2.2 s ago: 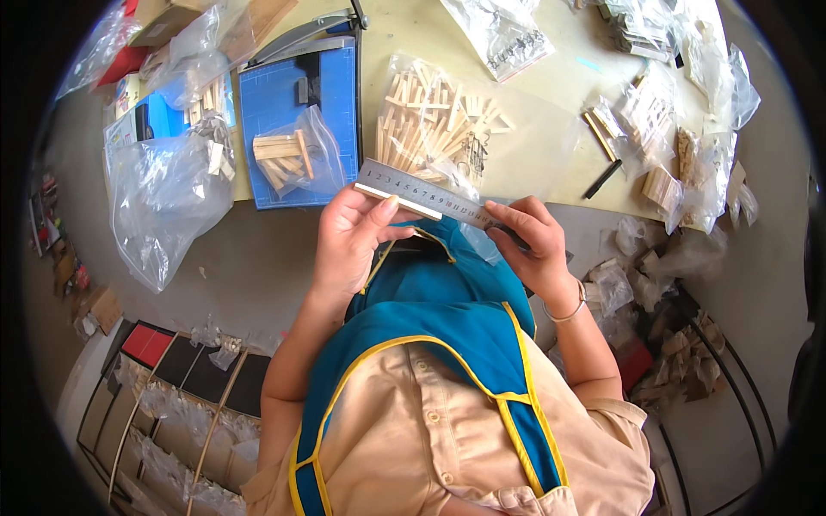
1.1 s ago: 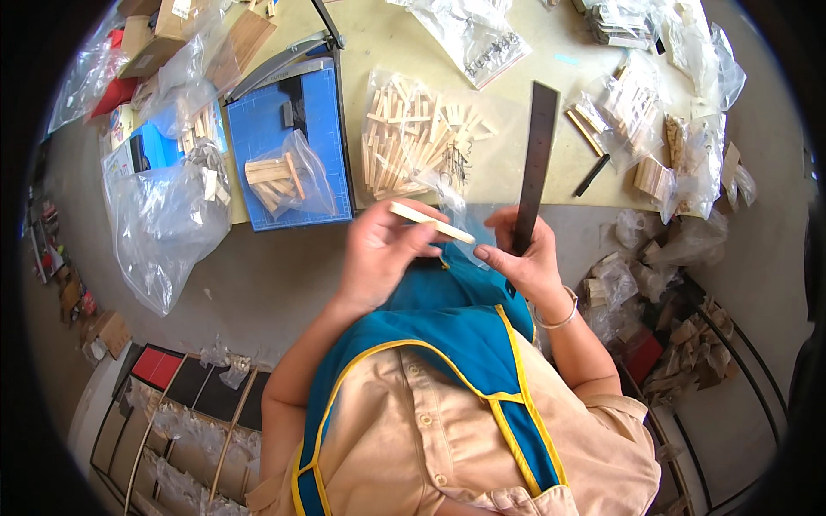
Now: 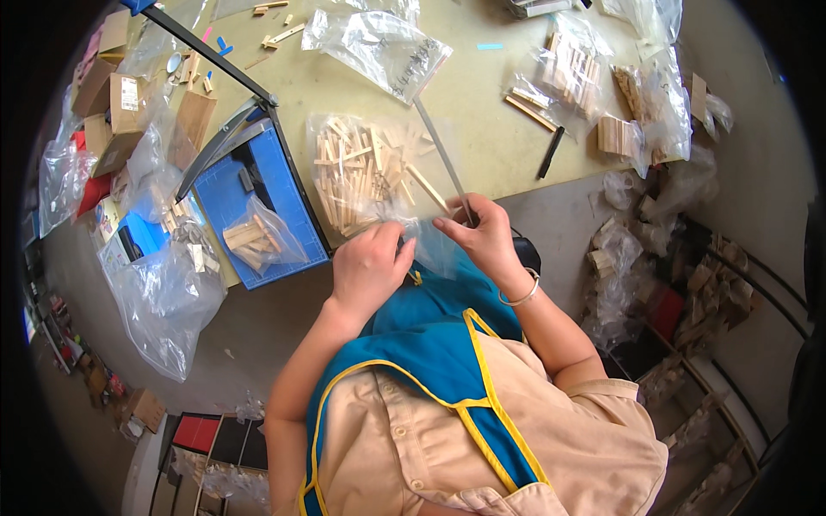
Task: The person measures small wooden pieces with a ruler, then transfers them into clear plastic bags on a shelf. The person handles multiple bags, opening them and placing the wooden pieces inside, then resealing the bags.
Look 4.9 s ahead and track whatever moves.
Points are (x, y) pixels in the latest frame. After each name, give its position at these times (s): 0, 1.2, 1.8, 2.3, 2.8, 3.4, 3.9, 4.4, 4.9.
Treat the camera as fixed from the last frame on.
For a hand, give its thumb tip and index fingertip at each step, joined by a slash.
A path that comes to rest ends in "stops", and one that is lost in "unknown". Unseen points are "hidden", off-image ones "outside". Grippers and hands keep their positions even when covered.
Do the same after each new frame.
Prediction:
steel ruler: (445, 161) (511, 19) outside (589, 38) (486, 116) (481, 133) stops
clear bag of long wooden sticks: (368, 174) outside (485, 10) stops
small zip bag of wooden slats: (261, 237) (261, 237) (261, 237) (261, 237) (261, 237) (216, 275) (205, 283) (206, 264) (204, 262)
left hand: (409, 242)/(401, 238) (336, 285)/(331, 282) (332, 287)/(328, 283) (334, 291)/(329, 286) (315, 249)/(276, 238) (220, 304)/(218, 300) (194, 302)/(188, 297) (202, 295)/(185, 295) (247, 351)/(237, 345)
right hand: (442, 221)/(455, 215) outside outside (559, 47)/(554, 56) (495, 145)/(506, 129) (422, 181)/(417, 167) (406, 194)/(400, 184) (406, 217)/(404, 206) (448, 165)/(442, 134)

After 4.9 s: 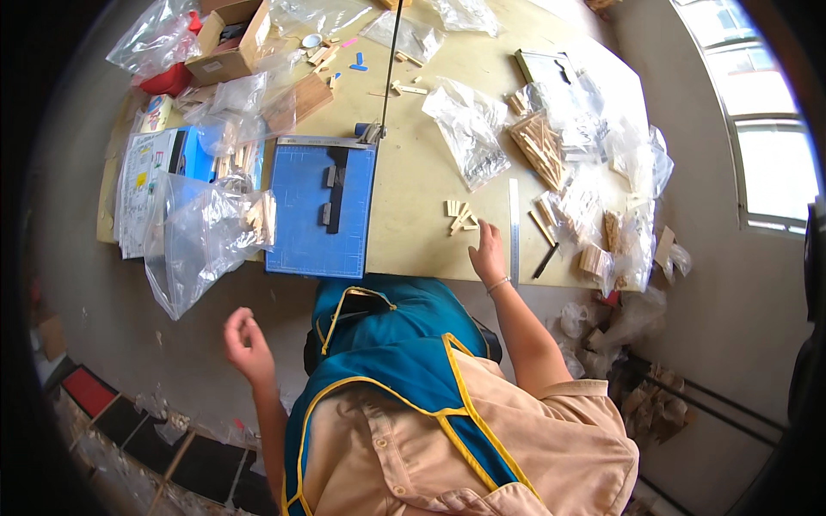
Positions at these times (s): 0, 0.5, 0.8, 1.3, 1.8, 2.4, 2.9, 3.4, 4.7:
left hand: (248, 321)/(242, 310) (357, 415)/(350, 414) (373, 428)/(366, 427) (382, 436)/(377, 435) (415, 434)/(412, 433) (385, 501)/(383, 500) outside outside outside
right hand: (474, 246)/(481, 221) (475, 229)/(480, 210) (502, 243)/(514, 231) (485, 209)/(487, 209) (336, 283)/(337, 280) (277, 335)/(279, 334) (254, 484)/(252, 484) outside outside

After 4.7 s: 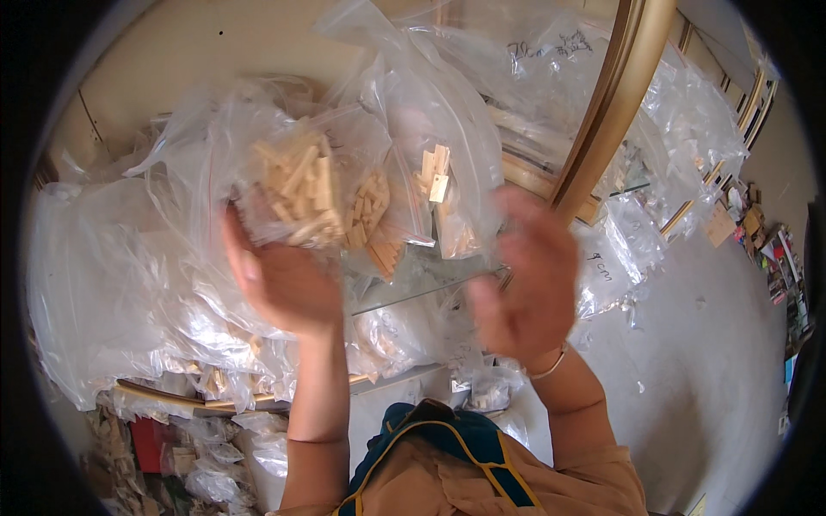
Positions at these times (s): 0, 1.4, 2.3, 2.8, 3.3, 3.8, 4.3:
clear bag of short wooden blocks: (292, 183) (414, 201) (414, 221) stops
large cloudy bag of wood with blue sticker: (213, 206) (242, 230) (226, 214) (221, 214) (222, 213) (229, 215) (233, 208)
small clear bag with a few wooden pieces: hidden hidden (384, 117) (355, 95) (372, 119) (400, 121) (352, 130)
left hand: (251, 263)/(235, 199) (471, 238)/(446, 193) (318, 235)/(303, 214) (325, 224)/(306, 213) (333, 225)/(312, 209) (332, 223)/(312, 211) (307, 211)/(302, 190)
right hand: (462, 273)/(504, 197) (446, 272)/(449, 234) (395, 149)/(398, 110) (363, 64)/(364, 61) (406, 91)/(399, 89) (420, 68)/(408, 68) (365, 118)/(349, 113)

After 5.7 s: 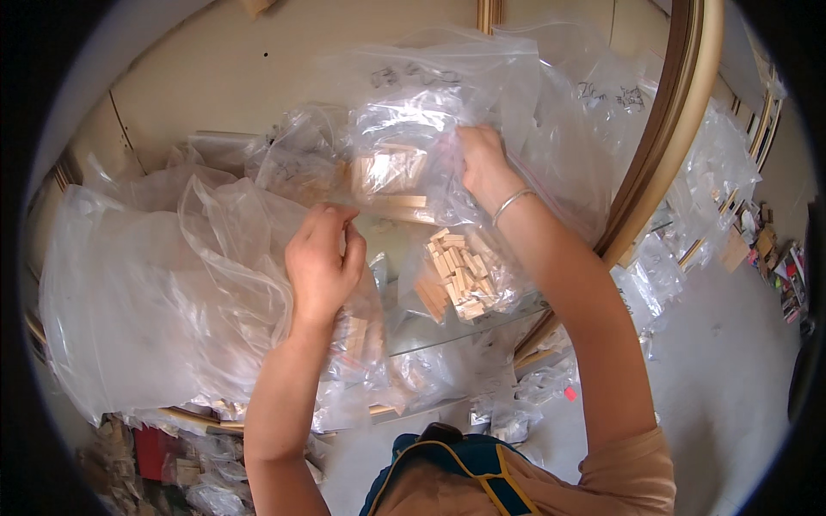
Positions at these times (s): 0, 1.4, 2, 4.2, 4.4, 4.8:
large cloudy bag of wood with blue sticker: (277, 277) (292, 267) (267, 286) stops
small clear bag with a few wooden pieces: (307, 155) (307, 155) (307, 155) (299, 178) (327, 134) (355, 106)
labelled zip bag of wooden strips: (407, 155) (451, 188) (463, 215) (378, 242) (387, 235) (390, 229)
left hand: (347, 232)/(352, 219) (366, 255)/(363, 222) (248, 261)/(261, 233) (443, 312)/(403, 250) stops
right hand: (450, 126)/(445, 124) (418, 187)/(401, 171) (346, 225)/(336, 185) (319, 157)/(310, 137) (335, 87)/(339, 88) (346, 53)/(357, 59)

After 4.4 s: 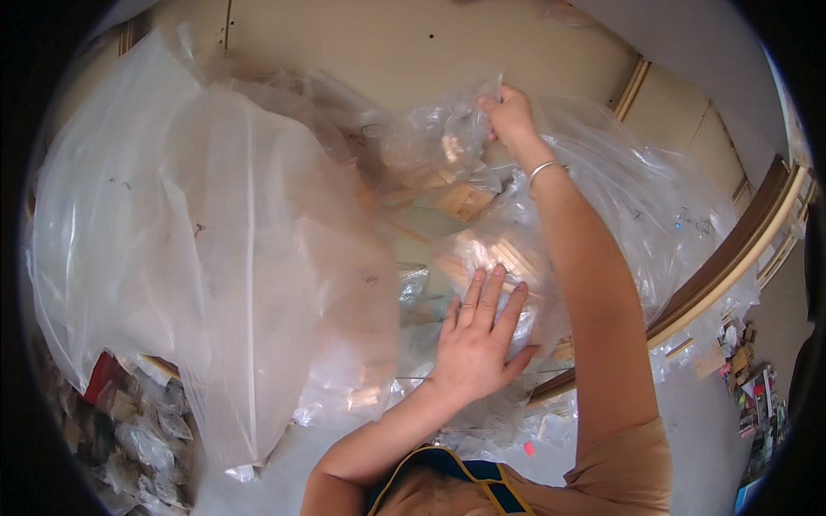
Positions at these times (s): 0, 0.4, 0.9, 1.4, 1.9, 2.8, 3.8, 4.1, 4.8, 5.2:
small clear bag with a few wooden pieces: (441, 139) (489, 130) (457, 142) (461, 129) (480, 173) (609, 279) (559, 257) (569, 251) (563, 293) (507, 380)
labelled zip bag of wooden strips: (501, 264) (510, 261) (505, 268) (520, 281) (507, 295) stops
left hand: (527, 350)/(520, 288) (527, 349)/(520, 287) (525, 347)/(517, 285) (491, 300)/(443, 253) (448, 255)/(430, 230) (546, 321)/(528, 292) (489, 294)/(484, 289) (545, 324)/(544, 308) (536, 384)/(530, 314) (507, 380)/(512, 366)
right hand: (477, 102)/(477, 105) (512, 81)/(516, 91) (473, 105)/(496, 102) (479, 93)/(505, 109) (580, 94)/(579, 104) (680, 150)/(659, 145) (632, 144)/(616, 140) (625, 141)/(609, 136) (611, 188)/(594, 197) (499, 256)/(487, 240)

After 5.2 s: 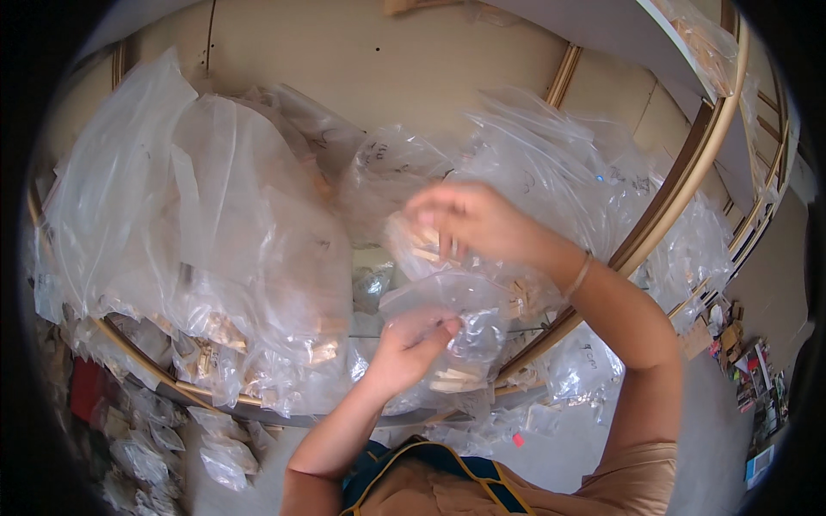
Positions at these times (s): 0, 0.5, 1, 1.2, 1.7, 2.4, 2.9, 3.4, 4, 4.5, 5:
small clear bag with a few wooden pieces: (452, 333) (417, 328) (412, 327) (411, 330) (430, 346) (438, 343) (428, 362) (404, 341) (400, 323) (404, 330) (414, 334)
clear bag of wooden pieces marked 6cm: (387, 178) (398, 152) (385, 108) (394, 120) (424, 188) (454, 191) (425, 258) (411, 250) (420, 188) (406, 175) (404, 172)
left hand: (451, 332)/(456, 321) (415, 312)/(418, 308) (411, 304)/(414, 303) (411, 307)/(415, 301) (424, 321)/(424, 306) (420, 318)/(425, 302) (419, 346)/(430, 316) (391, 315)/(394, 304) (371, 300)/(381, 281) (401, 307)/(411, 301) (402, 317)/(409, 311)
right hand: (427, 217)/(419, 208) (453, 40)/(441, 32) (438, 4)/outside outside (488, 155)/(491, 150) (528, 110)/(523, 105) (501, 134)/(492, 146) (505, 161)/(494, 155) (496, 100)/(484, 98) (467, 156)/(463, 146) (411, 205)/(411, 204)

